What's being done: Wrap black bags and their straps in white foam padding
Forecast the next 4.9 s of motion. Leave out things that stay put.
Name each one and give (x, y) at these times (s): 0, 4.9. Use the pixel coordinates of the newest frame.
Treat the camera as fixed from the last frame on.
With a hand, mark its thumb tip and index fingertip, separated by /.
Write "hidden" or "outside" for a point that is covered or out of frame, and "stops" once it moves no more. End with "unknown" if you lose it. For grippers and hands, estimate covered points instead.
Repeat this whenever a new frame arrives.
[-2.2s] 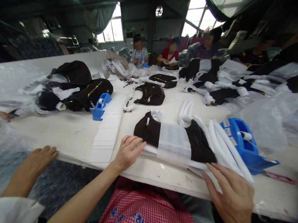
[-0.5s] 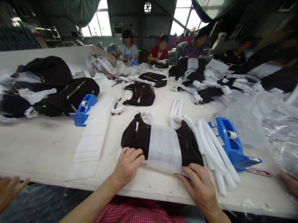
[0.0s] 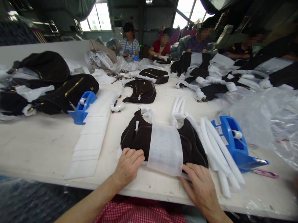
black bag with white foam band: (165, 147) (200, 98)
left hand: (140, 159)/(144, 159) (192, 113)/(187, 110)

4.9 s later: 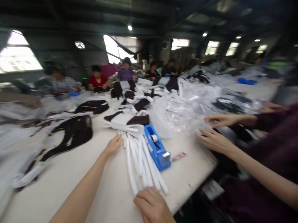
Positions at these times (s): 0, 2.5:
left hand: (124, 138)/(123, 135) (125, 159)/(123, 154)

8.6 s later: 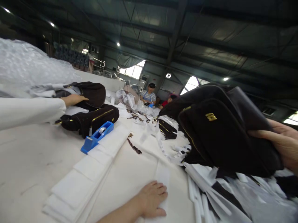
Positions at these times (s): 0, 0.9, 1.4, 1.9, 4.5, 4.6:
left hand: (168, 218)/(170, 194) (148, 163)/(151, 156) (181, 180)/(170, 157) (182, 130)/(170, 121) (159, 168)/(159, 170) (160, 168)/(159, 170)

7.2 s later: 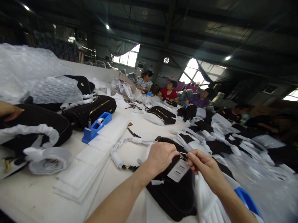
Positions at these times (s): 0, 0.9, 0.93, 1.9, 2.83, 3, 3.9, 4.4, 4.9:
black bag with gold logo: (171, 183) (171, 183) (171, 183) (176, 175) (182, 162) (182, 155) (209, 200) (209, 218) outside
white hang tag with string: (178, 170) (190, 186) (194, 188) hidden hidden hidden (202, 179) (206, 213) outside
left hand: (178, 151)/(176, 157) (164, 137)/(161, 142) (162, 135)/(160, 140) (142, 176)/(138, 175) (161, 135)/(162, 127) (167, 128)/(171, 119) (182, 163)/(185, 156) (192, 184)/(190, 181) (188, 182)/(190, 185)
right hand: (187, 153)/(189, 161) (187, 160)/(184, 164) (191, 162)/(188, 166) (179, 208)/(180, 219) (168, 185)/(165, 191) (163, 182)/(159, 187) (199, 160)/(192, 160) (193, 174)/(184, 170) (194, 184)/(184, 181)

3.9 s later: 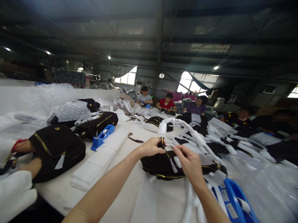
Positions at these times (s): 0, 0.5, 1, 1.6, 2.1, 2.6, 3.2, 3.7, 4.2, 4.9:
black bag with gold logo: (170, 164) (169, 172) (170, 173) (173, 170) (169, 169) (169, 169) (166, 168) stops
white hang tag with string: (177, 162) (178, 182) (179, 192) (171, 185) (171, 187) (171, 188) (170, 189) (169, 187) (170, 182) (167, 185)
left hand: (165, 153)/(167, 148) (173, 168)/(172, 166) (166, 163)/(169, 166) (156, 156)/(159, 161) (154, 158)/(155, 159) (153, 158)/(153, 160) (152, 159)/(152, 160) (151, 160)/(149, 161) (152, 167)/(150, 163) (148, 165)/(146, 170)
right hand: (173, 147)/(172, 151) (169, 156)/(166, 157) (169, 162)/(167, 166) (159, 159)/(157, 161) (156, 159)/(154, 160) (156, 158)/(154, 160) (153, 159)/(152, 162) (153, 158)/(153, 162) (153, 158)/(153, 161) (174, 186)/(158, 172)

